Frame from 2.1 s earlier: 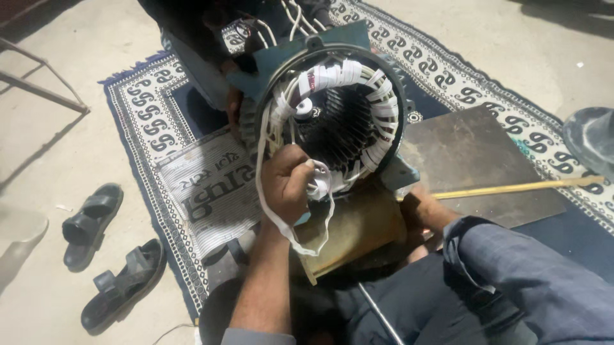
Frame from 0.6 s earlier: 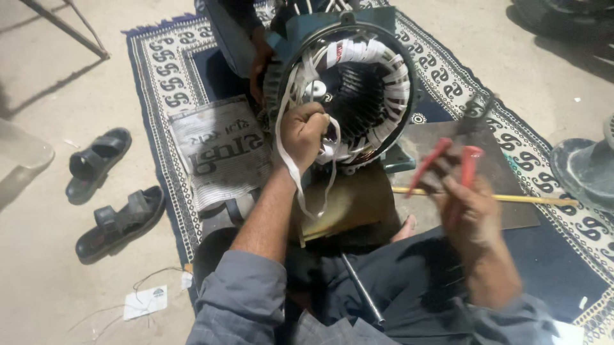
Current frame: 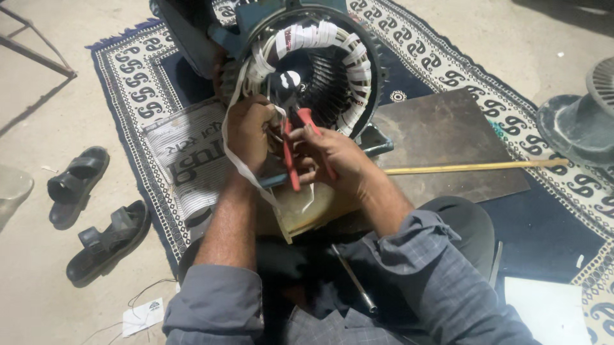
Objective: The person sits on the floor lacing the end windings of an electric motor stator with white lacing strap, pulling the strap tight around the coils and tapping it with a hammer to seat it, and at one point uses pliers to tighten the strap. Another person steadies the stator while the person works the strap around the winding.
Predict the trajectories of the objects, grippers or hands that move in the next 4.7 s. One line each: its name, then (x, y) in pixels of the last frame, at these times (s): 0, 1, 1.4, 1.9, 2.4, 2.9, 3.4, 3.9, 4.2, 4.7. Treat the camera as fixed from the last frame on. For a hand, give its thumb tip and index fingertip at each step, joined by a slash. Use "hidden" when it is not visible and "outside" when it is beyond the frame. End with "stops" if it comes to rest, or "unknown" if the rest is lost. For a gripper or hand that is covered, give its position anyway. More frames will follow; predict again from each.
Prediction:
white lacing strap: (246, 172) (244, 173) (245, 172) (239, 169) (225, 171) (229, 166) (234, 189) (252, 181) (267, 166) (262, 172)
red-handled pliers: (297, 123) (299, 119) (302, 116) (298, 118) (308, 150) (301, 120) (362, 152) (454, 138) (437, 175) hidden
left hand: (267, 109)/(275, 120) (269, 114)/(278, 120) (269, 112)/(278, 119) (264, 111)/(269, 121) (247, 113)/(256, 105) (259, 110)/(267, 122) (259, 111)/(270, 114) (290, 122)/(290, 123) (301, 121)/(294, 128) (294, 115)/(290, 119)
right hand: (306, 126)/(287, 138) (311, 116)/(298, 134) (306, 115)/(299, 135) (292, 126)/(289, 147) (310, 162)/(297, 169) (301, 125)/(292, 141) (391, 183)/(379, 182) (486, 155)/(473, 156) (447, 183)/(455, 188) (279, 81)/(273, 72)

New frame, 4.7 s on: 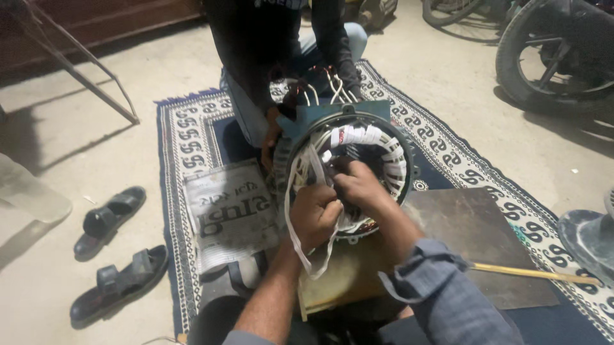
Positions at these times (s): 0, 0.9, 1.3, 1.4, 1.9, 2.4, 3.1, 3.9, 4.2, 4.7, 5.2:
white lacing strap: (299, 249) (339, 147) (317, 167) (349, 148) (329, 149) (320, 154) (318, 155) (376, 162) (339, 174) (354, 175) (369, 205)
left hand: (339, 204)/(333, 205) (335, 201)/(329, 206) (334, 197)/(331, 202) (332, 194)/(333, 200) (326, 191)/(329, 200) (329, 190)/(334, 196) (329, 191)/(333, 199) (325, 165)/(345, 116) (321, 159)/(323, 115) (319, 159)/(316, 140) (318, 163)/(312, 145)
right hand: (329, 172)/(323, 163) (372, 173)/(373, 164) (364, 165)/(364, 162) (417, 159)/(414, 148) (359, 153)/(365, 130) (347, 104)/(353, 109) (329, 121)/(338, 123) (341, 184)/(345, 181) (345, 191)/(342, 194) (417, 218)/(392, 226) (418, 265)/(408, 277)

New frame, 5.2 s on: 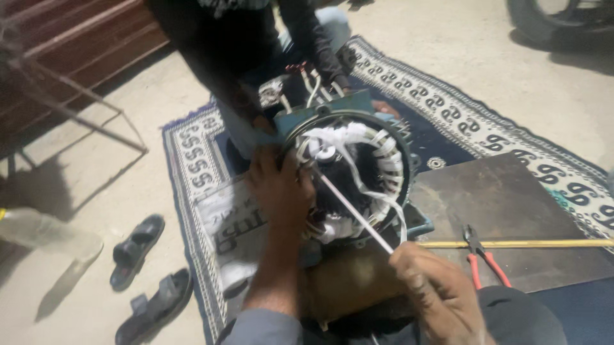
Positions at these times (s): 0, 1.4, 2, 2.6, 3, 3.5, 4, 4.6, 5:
white lacing strap: (355, 213) (357, 217) (351, 209) (350, 213) (351, 215) (343, 168) (313, 153) (295, 160) (288, 156)
metal-handled hammer: hidden outside (404, 333) (339, 190) (348, 171) (347, 233) (322, 212) (329, 221) (310, 210)
left hand: (304, 170)/(293, 153) (346, 200)/(343, 198) (338, 203)/(339, 200) (340, 205)/(340, 198) (339, 203)/(339, 201) (312, 104)/(308, 111) (290, 100)/(285, 101) (259, 85)/(256, 88) (255, 84)/(251, 86)
right hand: (414, 276)/(409, 287) outside outside/(433, 332) (377, 215)/(370, 194) (379, 203)/(382, 193) (361, 272)/(342, 284) (332, 235)/(309, 260) (322, 243)/(298, 263) (307, 246)/(290, 267)

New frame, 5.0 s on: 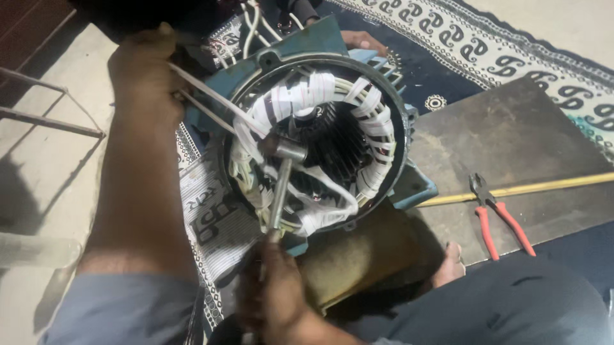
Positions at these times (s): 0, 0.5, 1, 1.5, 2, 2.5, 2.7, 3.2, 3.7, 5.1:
white lacing strap: (245, 125) (239, 128) (230, 127) (223, 130) (219, 130) (215, 131) (208, 129) (203, 129) (201, 130) (250, 208)
metal-handled hammer: (281, 192) (311, 188) (302, 184) (300, 197) (325, 210) (339, 235) (264, 196) (302, 203) (350, 230) (361, 301)
left hand: (170, 28)/(167, 31) (171, 33)/(166, 38) (171, 33)/(171, 34) (167, 36)/(170, 37) (169, 41)/(168, 37) (169, 43)/(171, 41) (162, 44)/(163, 38) (149, 54)/(151, 46) (140, 52)/(146, 51) (251, 215)/(239, 191)
right hand: (284, 236)/(266, 266) (310, 223)/(269, 251) (304, 232)/(274, 259) (267, 243)/(258, 258) (258, 239)/(236, 268) (266, 236)/(248, 259) (220, 247)/(219, 272) (242, 243)/(232, 265) (274, 234)/(257, 255) (386, 323)/(373, 294)

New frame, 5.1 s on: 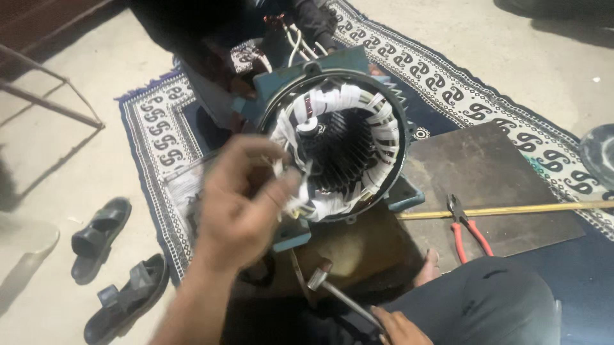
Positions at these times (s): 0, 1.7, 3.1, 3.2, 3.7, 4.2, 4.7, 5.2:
white lacing strap: (296, 172) (324, 205) (443, 192) (435, 201) (454, 188) (377, 154) (361, 125) (357, 125)
metal-handled hammer: (347, 302) (346, 302) (346, 302) (346, 302) (346, 302) (350, 297) (344, 169) (344, 152)
left hand: (297, 177)/(288, 158) (319, 311)/(310, 293) (297, 129)/(269, 78) (296, 129)/(267, 79) (339, 162)/(346, 157) (344, 156)/(345, 152) (351, 162)/(345, 164) (350, 172)/(348, 166)
right hand: (369, 323)/(359, 296) (308, 102)/(303, 104) (546, 265)/(551, 245) (541, 270)/(548, 249) (551, 240)/(562, 221) (354, 317)/(364, 303) (364, 164)/(385, 152) (351, 142)/(379, 134)

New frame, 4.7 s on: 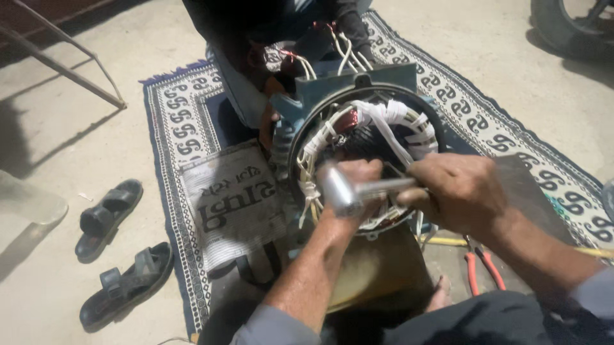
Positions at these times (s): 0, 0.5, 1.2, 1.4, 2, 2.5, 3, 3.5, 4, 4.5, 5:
white lacing strap: (393, 144) (389, 143) (398, 144) (395, 143) (398, 137) (423, 175) (346, 201) (335, 231) (323, 242) (331, 240) (343, 236)
metal-handled hammer: (382, 187) (386, 171) (435, 245) (481, 133) (429, 191) outside hidden hidden hidden hidden hidden
left hand: (378, 178)/(372, 180) (375, 188)/(374, 182) (377, 93)/(379, 93) (383, 87)/(382, 89) (386, 85)/(386, 88) (404, 134)/(405, 127) (351, 250)/(364, 231) (341, 281)/(333, 272) (321, 291)/(324, 286) (329, 294)/(331, 293) (333, 266)/(329, 246)
right hand: (400, 184)/(420, 174) (391, 161)/(419, 156) (454, 238)/(456, 234) (435, 172)/(452, 171) (426, 195)/(426, 204) outside/(387, 332) (409, 251)/(407, 240) (350, 210)/(337, 213) (340, 241)/(329, 237) (337, 240)/(331, 243) (348, 239)/(343, 241)

